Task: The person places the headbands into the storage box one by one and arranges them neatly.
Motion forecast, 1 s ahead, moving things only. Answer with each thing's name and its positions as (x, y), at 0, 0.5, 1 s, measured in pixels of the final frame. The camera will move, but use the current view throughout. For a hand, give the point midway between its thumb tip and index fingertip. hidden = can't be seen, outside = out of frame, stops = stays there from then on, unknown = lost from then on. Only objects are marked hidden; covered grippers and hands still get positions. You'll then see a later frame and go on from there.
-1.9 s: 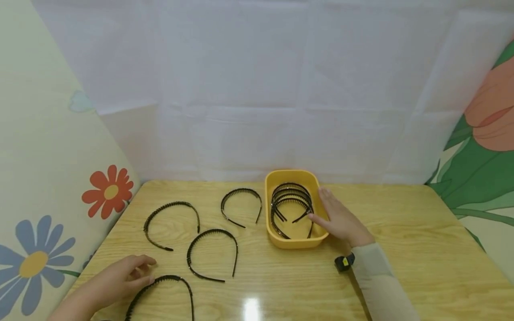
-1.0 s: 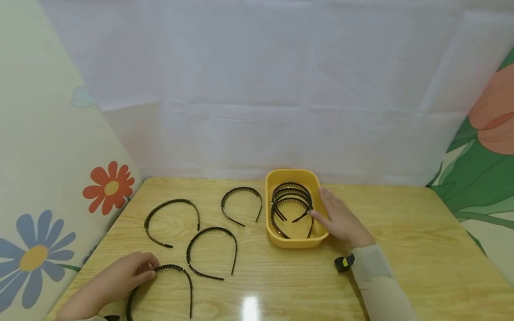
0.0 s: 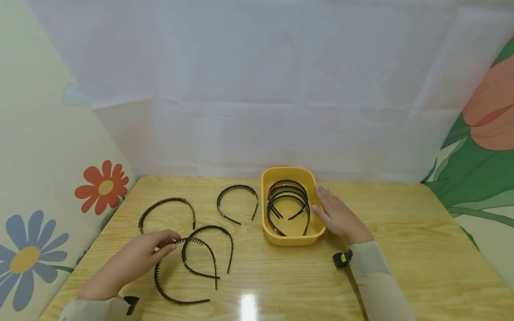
black toothed headband: (186, 268) (221, 248) hidden
left hand: (167, 243) (198, 222) unknown

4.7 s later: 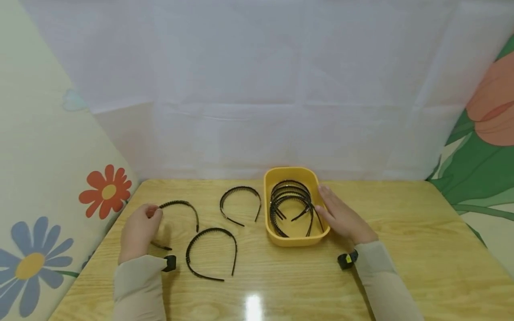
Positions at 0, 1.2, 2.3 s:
left hand: (144, 208) (131, 223) unknown

